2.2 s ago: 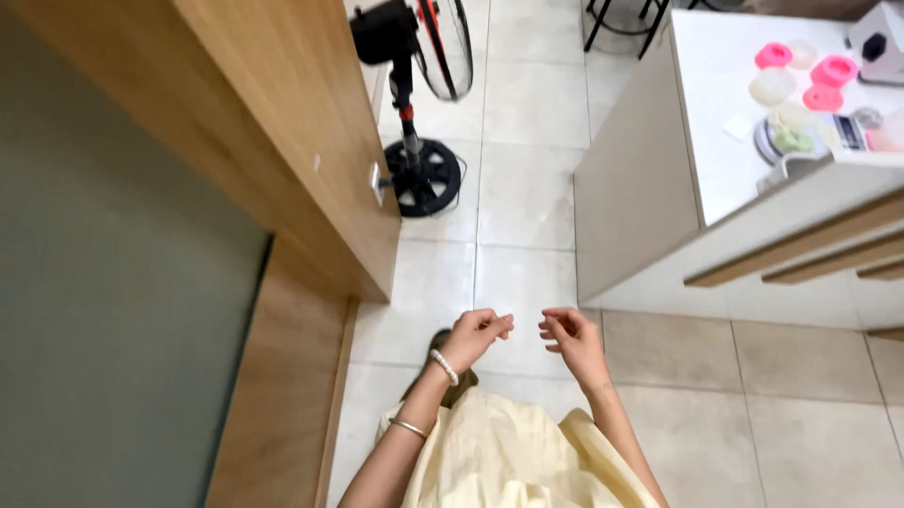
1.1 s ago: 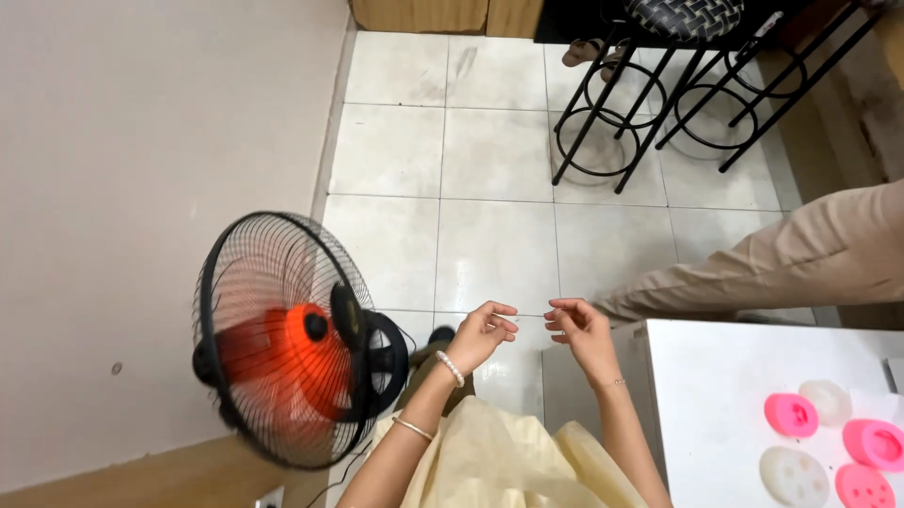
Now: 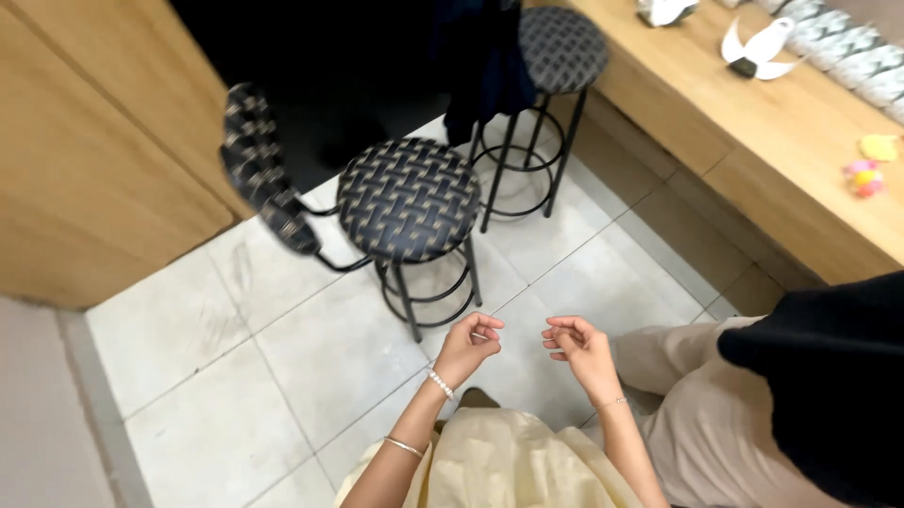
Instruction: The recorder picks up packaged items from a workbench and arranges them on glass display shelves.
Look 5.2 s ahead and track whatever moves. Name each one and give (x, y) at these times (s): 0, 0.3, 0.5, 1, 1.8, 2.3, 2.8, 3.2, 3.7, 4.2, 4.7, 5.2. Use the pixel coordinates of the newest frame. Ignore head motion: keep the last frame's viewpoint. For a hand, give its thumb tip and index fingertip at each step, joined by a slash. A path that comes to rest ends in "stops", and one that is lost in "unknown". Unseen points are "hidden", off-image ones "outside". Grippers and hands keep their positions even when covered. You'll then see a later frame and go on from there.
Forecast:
green and white leaf-print gift box: hidden (753, 8) (753, 8) (753, 8) (753, 8) (679, 33) (669, 31) outside (674, 1) outside (367, 70) (176, 328)
left hand: (497, 346)/(500, 328) (542, 294)/(546, 279) (565, 261)/(570, 252) (622, 154)/(625, 153) (665, 56)/(654, 53) (652, 69)/(644, 61) (633, 52)/(629, 49) (656, 5)/(650, 5) (618, 41)/(608, 46) (545, 41)/(529, 38) (352, 143)/(341, 152) (232, 397)/(217, 391)
right hand: (560, 329)/(551, 320) (593, 289)/(584, 281) (621, 262)/(613, 256) (676, 185)/(667, 183) (700, 115)/(692, 115) (693, 115)/(685, 114) (687, 118)/(678, 116) (686, 72)/(675, 75) (652, 69)/(643, 42) (586, 32)/(570, 16) (379, 94)/(357, 109) (186, 303)/(179, 330)

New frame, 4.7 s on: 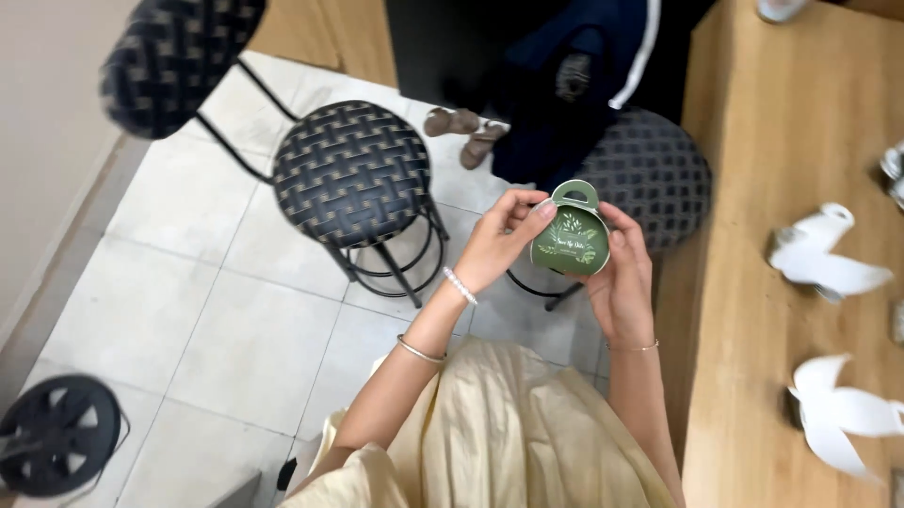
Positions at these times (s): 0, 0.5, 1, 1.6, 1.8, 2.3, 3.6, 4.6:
green and white leaf-print gift box: (571, 233) (238, 126) (77, 57) outside outside outside outside outside
left hand: (547, 213)/(547, 200) (273, 164)/(293, 147) (183, 126)/(192, 122) (76, 103)/(92, 109) (38, 110)/(55, 119) outside outside outside
right hand: (616, 233)/(602, 209) (346, 103)/(334, 102) (200, 54)/(204, 70) (77, 42)/(84, 60) (23, 46)/(32, 67) outside outside outside

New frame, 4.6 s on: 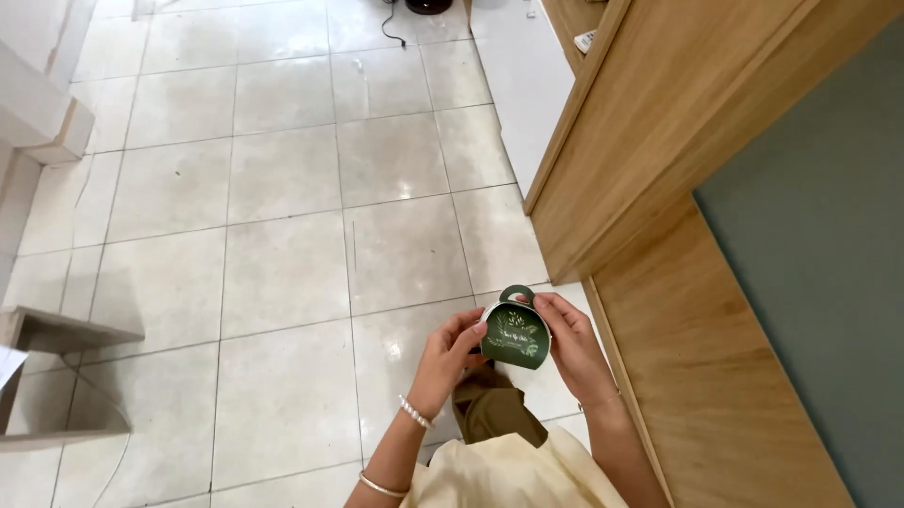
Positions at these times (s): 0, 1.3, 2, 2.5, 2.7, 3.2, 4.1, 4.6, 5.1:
green and white leaf-print gift box: (514, 332) outside outside outside outside outside stops
white remote control: (585, 41) (585, 41) (585, 41) (585, 41) (585, 41) (655, 33) (619, 4) outside hidden
left hand: (481, 330)/(487, 315) outside outside outside outside outside/(554, 3) outside outside outside
right hand: (543, 302)/(523, 301) outside outside (646, 6)/(650, 0) (651, 7)/(657, 1) (646, 21)/(668, 12) outside outside outside

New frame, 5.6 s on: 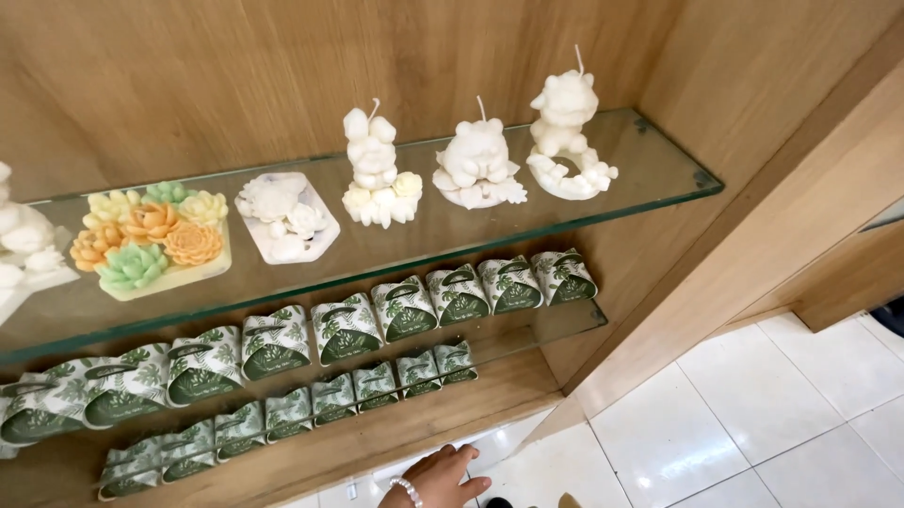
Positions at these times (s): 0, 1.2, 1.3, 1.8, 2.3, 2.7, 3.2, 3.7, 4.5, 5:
left hand: (486, 483)/(469, 457) (479, 490)/(483, 471) (492, 504)/(486, 478) (611, 505)/(595, 476) (783, 490)/(764, 469) (862, 400)/(833, 385) outside outside outside outside
right hand: (832, 441)/(831, 380) (870, 478)/(858, 388) (849, 480)/(840, 399) (704, 499)/(706, 487) (822, 507)/outside outside outside outside outside outside

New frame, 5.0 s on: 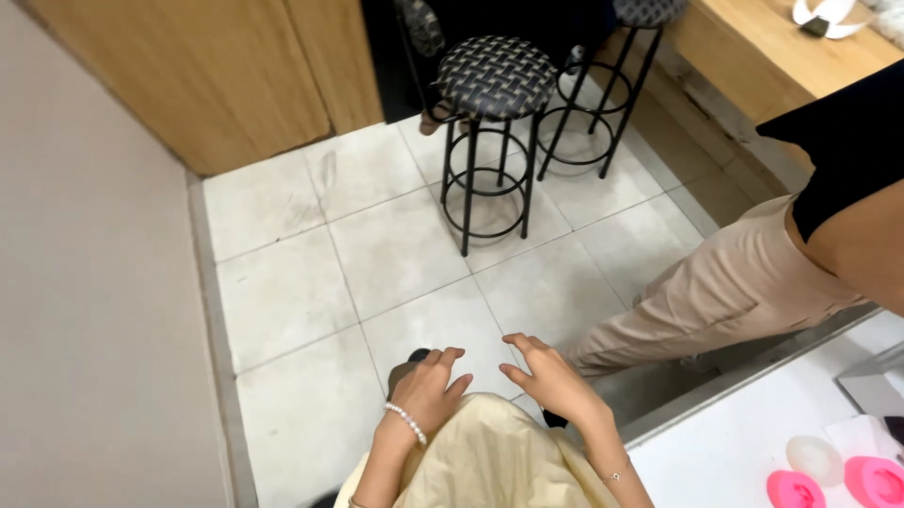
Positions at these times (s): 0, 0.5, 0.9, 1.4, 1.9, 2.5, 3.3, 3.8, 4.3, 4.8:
green and white leaf-print gift box: hidden outside outside outside outside outside (665, 17) outside outside (273, 95)
left hand: (470, 380)/(461, 356) (487, 189)/(478, 158) (533, 116)/(526, 88) (586, 88)/(582, 48) (627, 103)/(635, 30) (632, 99)/(629, 89) (636, 75)/(629, 71) (652, 27)/(644, 34) (513, 37)/(499, 28) (321, 191)/(315, 184)
right hand: (504, 369)/(509, 340) (533, 201)/(544, 181) (564, 125)/(576, 107) (606, 100)/(629, 85) (644, 113)/(714, 89) (658, 119)/(669, 117) (658, 121)/(659, 121) (673, 85)/(651, 88) (524, 71)/(503, 68) (353, 173)/(333, 187)

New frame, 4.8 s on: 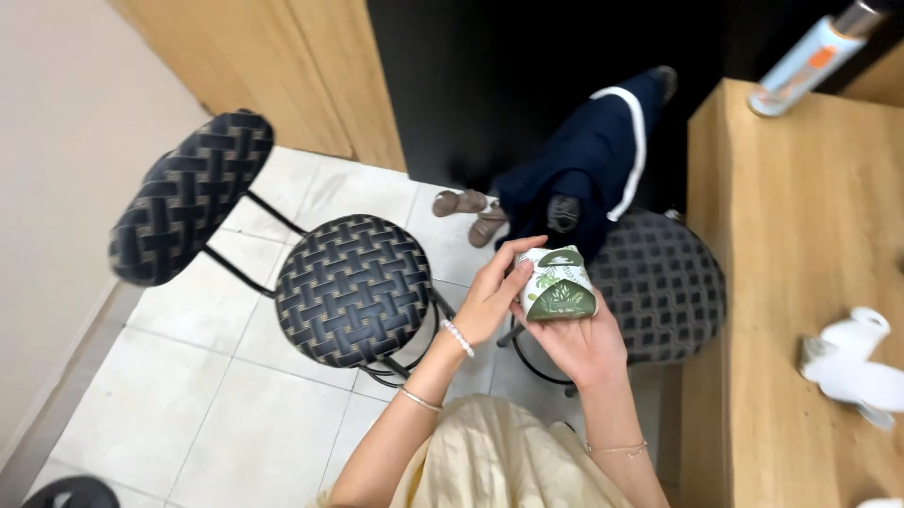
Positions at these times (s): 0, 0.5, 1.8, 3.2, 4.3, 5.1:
green and white leaf-print gift box: (557, 285) (53, 176) outside outside outside hidden
left hand: (530, 265)/(543, 245) (252, 201)/(272, 184) outside outside outside outside
right hand: (583, 281)/(554, 260) (324, 184)/(289, 184) outside outside outside outside

